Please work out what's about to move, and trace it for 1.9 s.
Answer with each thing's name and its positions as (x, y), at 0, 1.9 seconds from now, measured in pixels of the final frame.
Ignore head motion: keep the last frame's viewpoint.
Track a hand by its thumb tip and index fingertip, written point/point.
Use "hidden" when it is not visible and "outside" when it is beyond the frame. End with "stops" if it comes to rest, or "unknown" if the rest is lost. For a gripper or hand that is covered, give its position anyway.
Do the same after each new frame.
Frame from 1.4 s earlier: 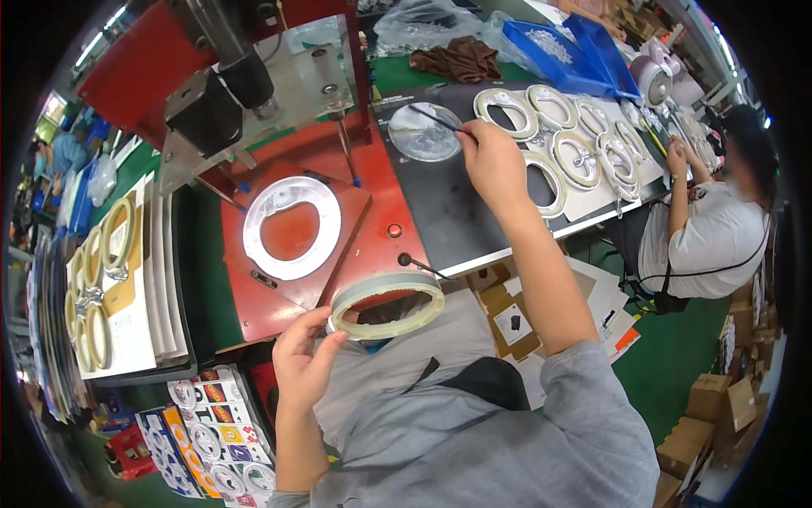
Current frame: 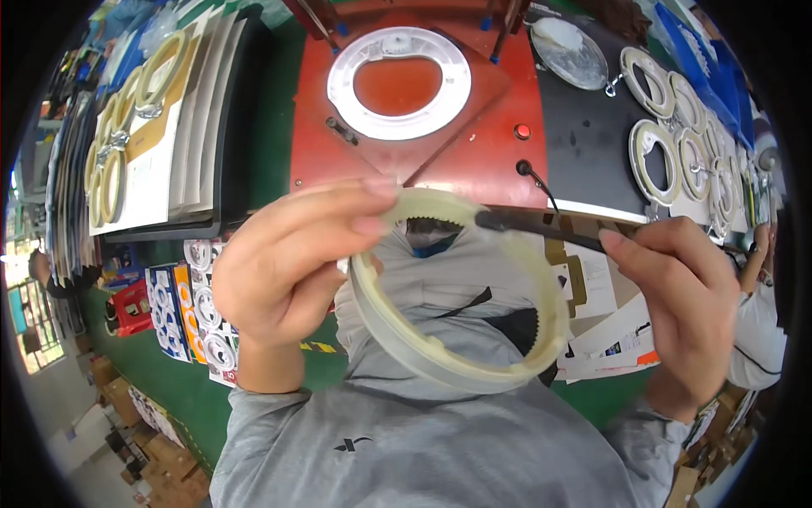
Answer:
cream toothed ring with metal clasp: (459, 292) (400, 47)
left hand: (355, 248)/(370, 219) (374, 69)/(351, 78)
right hand: (637, 278)/(624, 242) (402, 101)/(411, 83)

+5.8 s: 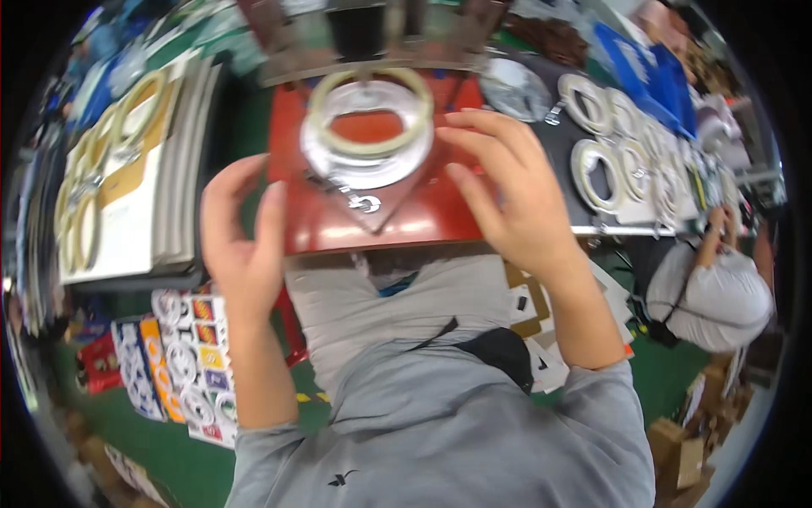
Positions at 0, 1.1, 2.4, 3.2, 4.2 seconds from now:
cream toothed ring with metal clasp: (370, 112) (370, 112) (366, 113) (372, 113) (374, 129)
left hand: (278, 190)/(263, 164) (272, 189)/(260, 176) (331, 181)/(332, 170) (331, 196)/(336, 175) (326, 145)/(319, 126)
right hand: (458, 173)/(455, 138) (485, 208)/(483, 168) (389, 153)/(378, 137) (397, 158)/(384, 141) (375, 179)/(364, 163)

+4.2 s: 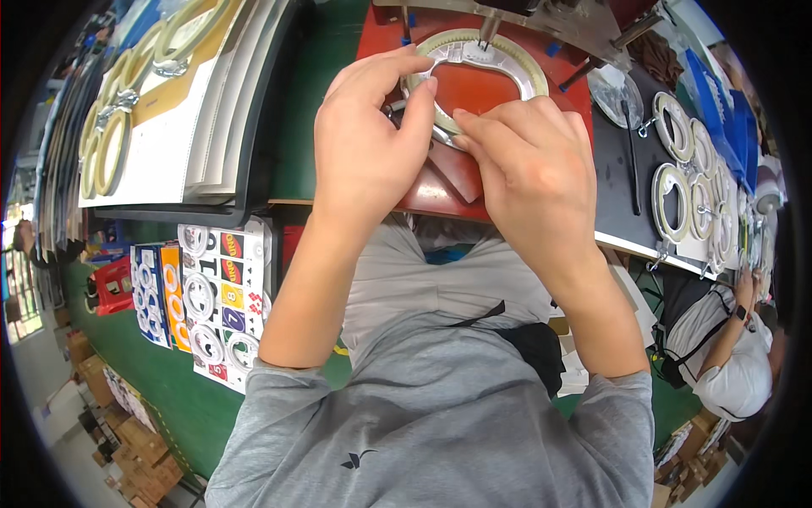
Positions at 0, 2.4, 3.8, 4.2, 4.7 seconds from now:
cream toothed ring with metal clasp: (476, 86) (490, 257) (561, 311) stops
white plastic ring cover: (475, 94) (479, 238) (558, 308) (554, 308) (564, 307)
white cardboard sheet with brown print: (578, 301) (578, 301) (554, 278) (551, 272) (611, 374)
left hand: (424, 89)/(419, 67) (441, 335)/(441, 274) (533, 336)/(539, 307) (530, 336)/(537, 308) (560, 305)/(555, 299)

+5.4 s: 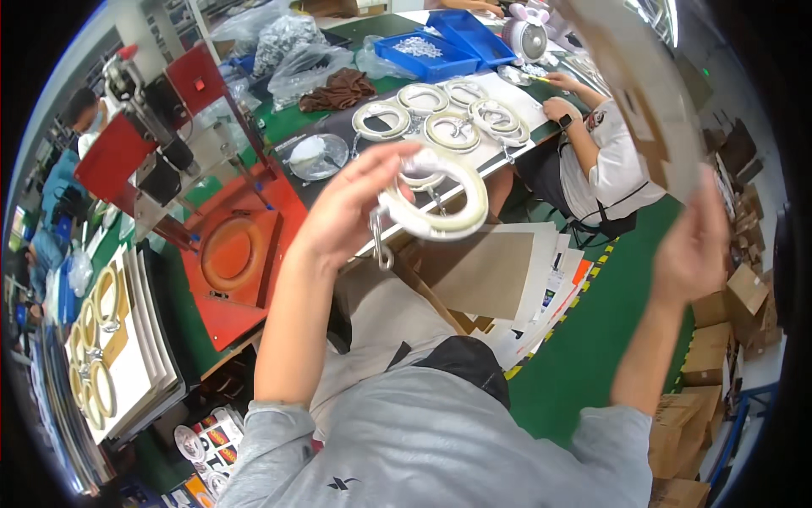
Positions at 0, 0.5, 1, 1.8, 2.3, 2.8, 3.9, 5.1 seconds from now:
cream toothed ring with metal clasp: (435, 189) (416, 127) (388, 60) (473, 90) (531, 133) (527, 150) (478, 218) (511, 118)
white plastic ring cover: (434, 198) (414, 132) (385, 63) (466, 94) (531, 136) hidden (478, 221) (511, 121)
white cardboard sheet with brown print: (634, 89) (501, 151) (458, 54) (488, 65) (456, 105) (446, 131) (433, 130) (433, 130)
assembled white and cream ring with clasp: (496, 118) (496, 118) (500, 121) (506, 126) (572, 223) (562, 249) (520, 104) (473, 82)
left hand: (395, 159)/(416, 150) (381, 60)/(419, 86) (372, 13)/(382, 21) (439, 41)/(438, 49) (510, 111)/(508, 120) (505, 130)/(513, 147) (458, 241)/(464, 238) (457, 188)/(451, 167)
right hand: (695, 197)/(706, 173) (565, 228)/(560, 213) (520, 147)/(521, 133) (503, 145)/(504, 136) (568, 255)/(574, 244) (563, 274)/(567, 266) (528, 123)/(529, 118) (530, 124)/(521, 131)

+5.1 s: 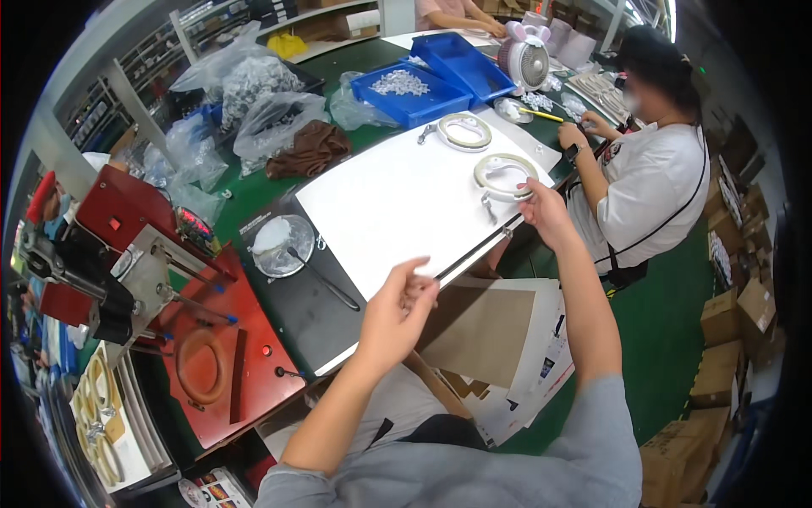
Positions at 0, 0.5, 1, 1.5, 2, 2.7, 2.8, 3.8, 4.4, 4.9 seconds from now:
white plastic ring cover: hidden hidden (182, 497) (201, 495) (220, 492) (187, 364) (185, 368) (198, 368) stops
cream toothed ring with metal clasp: hidden hidden hidden hidden hidden (96, 401) (96, 401) (96, 401) (96, 401) (115, 400)
left hand: (434, 292)/(428, 262) (384, 403)/(385, 392) (280, 468)/(280, 467) (238, 506)/outside (211, 496)/(204, 491) (230, 382)/(222, 367) (229, 383)/(222, 368) (109, 394)/(108, 391) (117, 402)/(106, 396) (100, 401)/(93, 393)
right hand: (529, 180)/(518, 189) (489, 218)/(489, 225) (324, 443)/(333, 449) (322, 447)/(329, 449) (311, 446)/(318, 444) (316, 459)/(321, 458) (317, 458)/(322, 457) (236, 437)/(225, 427) (244, 479)/(232, 474) outside

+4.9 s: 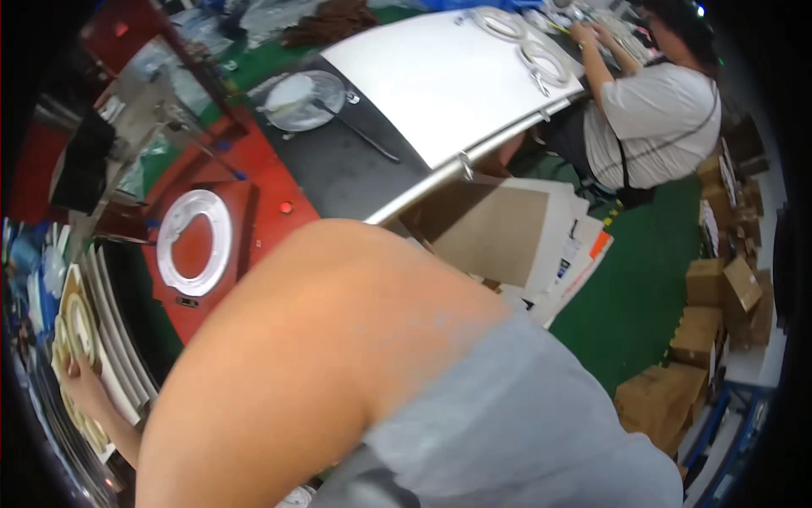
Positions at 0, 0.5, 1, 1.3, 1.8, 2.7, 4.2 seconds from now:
black applicator brush: (358, 132) (358, 132) (358, 132) (358, 132) (343, 129) (335, 101) (406, 310)
cream toothed ring with metal clasp: (80, 333) (131, 407) (357, 301) (348, 278) (284, 300) (280, 312) (360, 366)
left hand: (76, 356)/(69, 350) (155, 403)/(132, 391) (299, 359)/(280, 328) (299, 342)/(277, 314) (270, 346)/(255, 324) (258, 358)/(241, 334) (282, 397)/(274, 381)
right hand: (202, 481)/(185, 470) (188, 411)/(184, 371) (317, 327)/(317, 289) (319, 277)/(318, 252) (357, 142)/(365, 133) (357, 108)/(359, 114) (418, 286)/(396, 268)

